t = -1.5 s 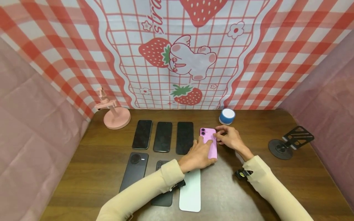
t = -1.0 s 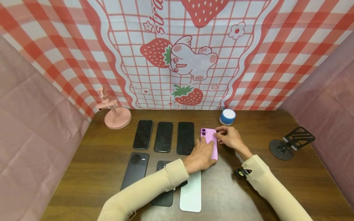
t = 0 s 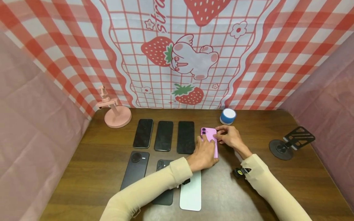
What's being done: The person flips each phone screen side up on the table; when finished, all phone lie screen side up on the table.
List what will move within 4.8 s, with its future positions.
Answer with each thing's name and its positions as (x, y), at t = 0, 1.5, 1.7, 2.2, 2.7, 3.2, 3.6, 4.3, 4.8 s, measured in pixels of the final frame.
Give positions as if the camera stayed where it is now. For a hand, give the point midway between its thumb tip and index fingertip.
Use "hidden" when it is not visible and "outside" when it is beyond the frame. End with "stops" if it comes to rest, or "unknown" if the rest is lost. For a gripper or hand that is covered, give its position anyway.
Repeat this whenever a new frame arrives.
pink phone: (210, 144) (209, 140) stops
left hand: (214, 152) (215, 144) (215, 143) (212, 139) (205, 138) (201, 140) (201, 141) (203, 143) (203, 139)

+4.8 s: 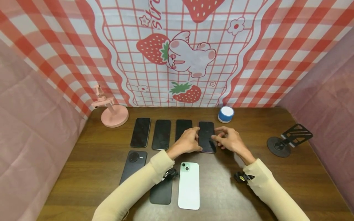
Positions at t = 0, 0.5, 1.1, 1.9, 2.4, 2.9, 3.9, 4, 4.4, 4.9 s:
left hand: (201, 138) (188, 141) (160, 150) (137, 166) (136, 171) (137, 176) stops
right hand: (213, 133) (201, 139) (176, 148) (151, 154) (147, 154) (144, 155) (141, 158) stops

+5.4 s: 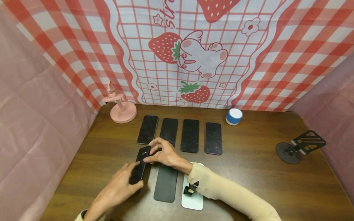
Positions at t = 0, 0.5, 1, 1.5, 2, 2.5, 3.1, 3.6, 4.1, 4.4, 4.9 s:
left hand: (142, 171) (140, 171) (137, 168) (132, 169) (129, 171) (129, 172) (131, 170) (131, 171) (134, 167) (142, 164) (161, 169)
right hand: (147, 153) (147, 152) (146, 153) (145, 153) (145, 153) (145, 153) (147, 154) (147, 156) (155, 155) (161, 156) (171, 156)

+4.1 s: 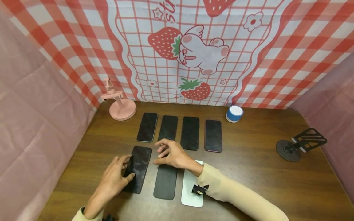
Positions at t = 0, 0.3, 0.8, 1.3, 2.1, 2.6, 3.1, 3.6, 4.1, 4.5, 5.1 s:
left hand: (134, 165) (142, 161) (160, 167) (172, 179) (173, 185) (172, 184) (172, 182) (172, 183) (172, 183) (173, 181) (169, 178)
right hand: (154, 153) (161, 154) (171, 154) (174, 156) (172, 157) (171, 158) (170, 159) (170, 159) (171, 157) (172, 156) (173, 153)

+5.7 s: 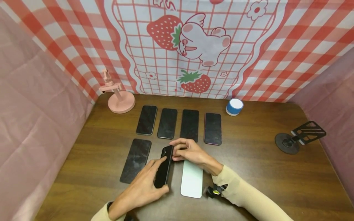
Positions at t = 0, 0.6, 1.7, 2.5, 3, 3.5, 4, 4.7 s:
left hand: (167, 170) (165, 169) (158, 164) (155, 162) (154, 163) (156, 164) (159, 166) (162, 164)

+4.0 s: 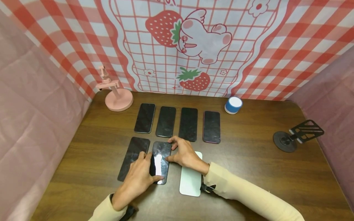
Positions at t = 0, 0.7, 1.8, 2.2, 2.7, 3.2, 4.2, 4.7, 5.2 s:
left hand: (157, 165) (161, 163) (192, 178) (197, 179) (200, 182) (200, 181) (199, 180) (199, 180) (198, 177)
right hand: (167, 150) (174, 150) (198, 152) (200, 153) (200, 154) (199, 157) (199, 156) (199, 155) (197, 153)

